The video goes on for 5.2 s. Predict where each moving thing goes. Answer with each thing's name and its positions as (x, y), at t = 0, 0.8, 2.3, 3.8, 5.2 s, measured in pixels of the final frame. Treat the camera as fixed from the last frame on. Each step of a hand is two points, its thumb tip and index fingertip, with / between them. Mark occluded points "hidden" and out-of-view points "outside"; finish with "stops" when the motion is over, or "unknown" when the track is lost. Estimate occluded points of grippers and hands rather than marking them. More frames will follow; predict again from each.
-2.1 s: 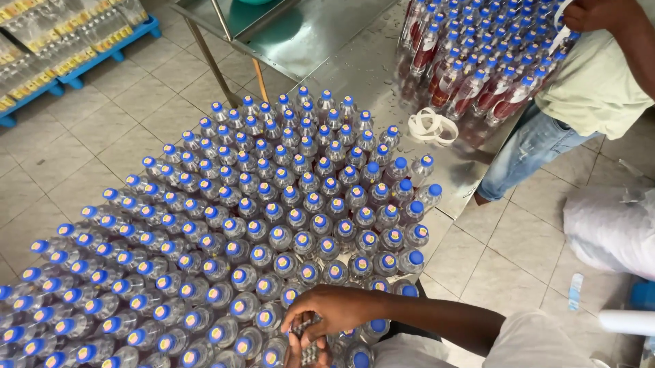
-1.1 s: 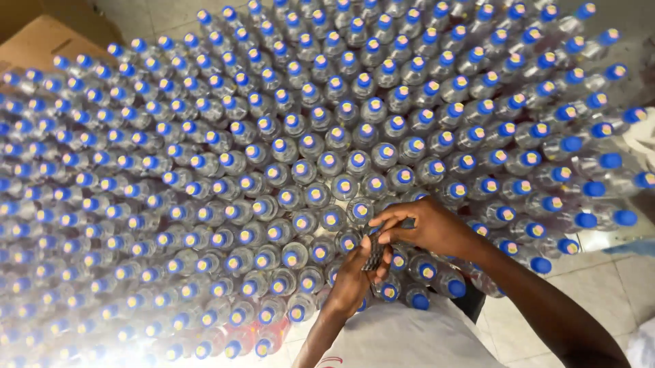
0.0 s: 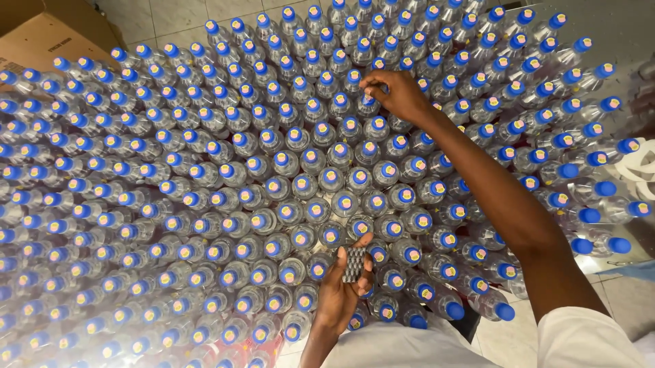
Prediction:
small sheet of silver hologram stickers: (353, 265) (354, 264) (370, 261) (361, 262) (363, 262)
left hand: (341, 249)/(369, 236) (342, 248)/(371, 236) (359, 246)/(372, 231) stops
right hand: (366, 89)/(360, 85) (368, 113)/(355, 85) (379, 249)/(371, 225) (393, 70)/(392, 65) (394, 93)/(392, 86)

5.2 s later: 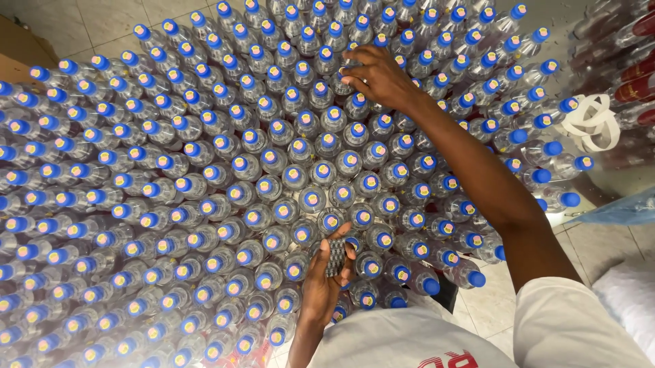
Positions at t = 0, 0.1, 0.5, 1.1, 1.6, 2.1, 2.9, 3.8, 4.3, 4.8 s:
small sheet of silver hologram stickers: (336, 258) (334, 258) (331, 259) (361, 269) (342, 264) (334, 259) (338, 260) (341, 254) (352, 261) (342, 262)
left hand: (324, 242)/(348, 227) (323, 243)/(347, 227) (309, 245)/(338, 223) (348, 248)/(376, 238) (329, 248)/(352, 228) (320, 242)/(344, 225) (323, 243)/(348, 227) (325, 238)/(340, 219) (337, 240)/(360, 226) (328, 244)/(353, 227)
right hand: (344, 82)/(341, 75) (344, 78)/(342, 75) (344, 129)/(341, 127) (360, 251)/(352, 239) (380, 57)/(375, 49) (368, 62)/(366, 56) (374, 81)/(361, 48) (355, 164)/(349, 148) (353, 251)/(344, 234) (346, 114)/(341, 106)

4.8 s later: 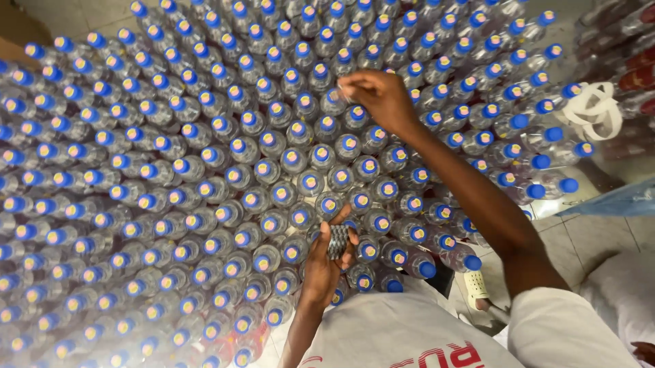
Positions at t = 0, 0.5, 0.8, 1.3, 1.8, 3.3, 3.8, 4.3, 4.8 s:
small sheet of silver hologram stickers: (337, 242) (333, 241) (331, 241) (330, 249) (329, 242) (385, 256) (342, 263) (324, 258) (325, 246)
left hand: (324, 224)/(349, 208) (320, 222)/(344, 208) (319, 222)/(344, 208) (318, 232)/(339, 218) (319, 225)/(335, 208) (394, 263)/(408, 255) (336, 248)/(349, 227) (316, 242)/(333, 224) (317, 233)/(335, 218)
right hand: (344, 93)/(339, 85) (331, 100)/(332, 91) (334, 108)/(329, 88) (329, 109)/(315, 97) (328, 151)/(317, 131) (409, 246)/(396, 229) (402, 161)/(399, 150) (358, 58)/(354, 52) (357, 78)/(354, 73)

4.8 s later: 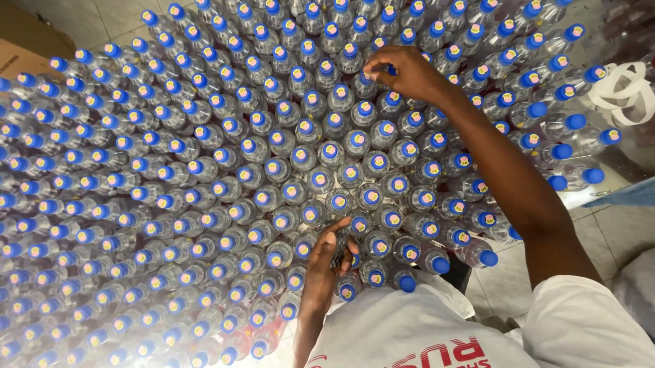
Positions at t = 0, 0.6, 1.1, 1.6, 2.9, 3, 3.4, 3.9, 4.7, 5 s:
small sheet of silver hologram stickers: (340, 248) (343, 242) (356, 245) (349, 242) (338, 243) (338, 243) (339, 243) (337, 244) (365, 250) (353, 248)
left hand: (332, 236)/(349, 220) (326, 227)/(346, 207) (335, 222)/(356, 200) (334, 227)/(354, 208) (325, 225)/(347, 207) (325, 225)/(348, 207) (326, 225)/(349, 208) (316, 229)/(339, 203) (353, 232)/(379, 223) (341, 233)/(360, 215)
right hand: (369, 76)/(365, 70) (374, 91)/(364, 70) (354, 236)/(349, 220) (374, 141)/(365, 120) (376, 117)/(371, 98) (376, 118)/(358, 88) (376, 118)/(362, 102) (369, 144)/(362, 125) (366, 245)/(359, 228) (383, 167)/(376, 155)

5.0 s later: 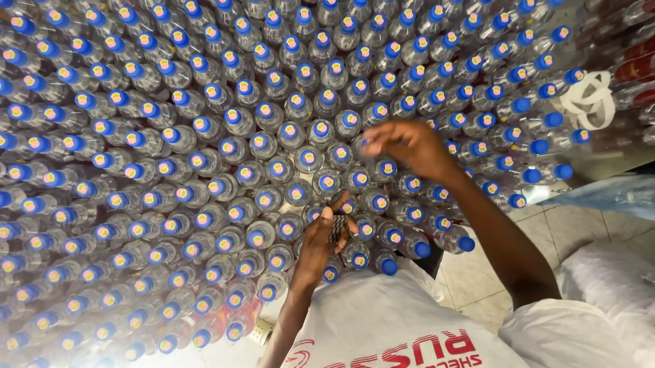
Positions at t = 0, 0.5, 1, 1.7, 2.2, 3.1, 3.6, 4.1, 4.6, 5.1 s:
small sheet of silver hologram stickers: (337, 228) (325, 225) (326, 223) (334, 225) (351, 242) (364, 274) (338, 274) (314, 299) (318, 302) (320, 312)
left hand: (326, 212)/(345, 195) (314, 208)/(335, 191) (312, 205)/(334, 190) (320, 206)/(340, 190) (340, 221)/(349, 194) (357, 259)/(377, 246) (328, 260)/(342, 236) (297, 290)/(313, 260) (299, 298)/(317, 268) (300, 304)/(316, 272)
right hand: (373, 146)/(367, 134) (383, 58)/(379, 49) (390, 78)/(388, 68) (390, 97)/(381, 78) (356, 250)/(345, 217) (362, 265)/(355, 244) (349, 189)/(338, 175) (308, 124)/(304, 117) (319, 129)/(312, 124) (320, 138)/(319, 127)

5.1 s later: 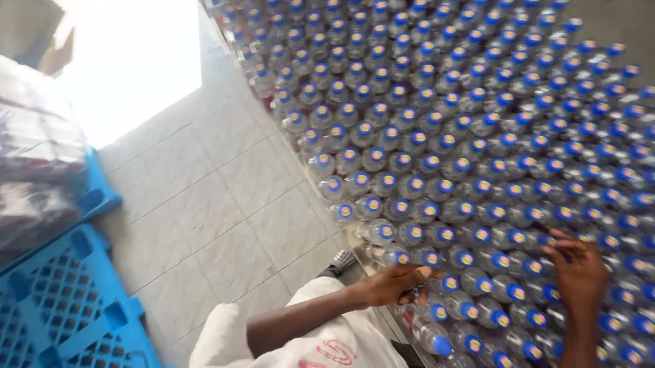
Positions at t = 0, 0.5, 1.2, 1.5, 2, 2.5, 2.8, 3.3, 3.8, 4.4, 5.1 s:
small sheet of silver hologram stickers: (414, 290) (444, 310) (474, 324) (483, 335) outside (495, 350) (511, 339) hidden hidden hidden hidden
left hand: (427, 271)/(444, 277) (463, 298)/(474, 308) (490, 310)/(503, 325) (502, 319)/(504, 316) outside (510, 343)/(519, 348) (520, 328)/(538, 336) (582, 259)/(594, 232) (568, 257)/(569, 233) (560, 251)/(565, 227) (495, 263)/(496, 244)
right hand: (544, 247)/(560, 244) (546, 246)/(560, 228) (559, 263)/(586, 250) (532, 336)/(546, 328) outside (504, 347)/(519, 334) (514, 342)/(529, 332) (619, 288)/(623, 279) (599, 263)/(600, 257) (572, 273)/(588, 268) (556, 250)/(561, 227)

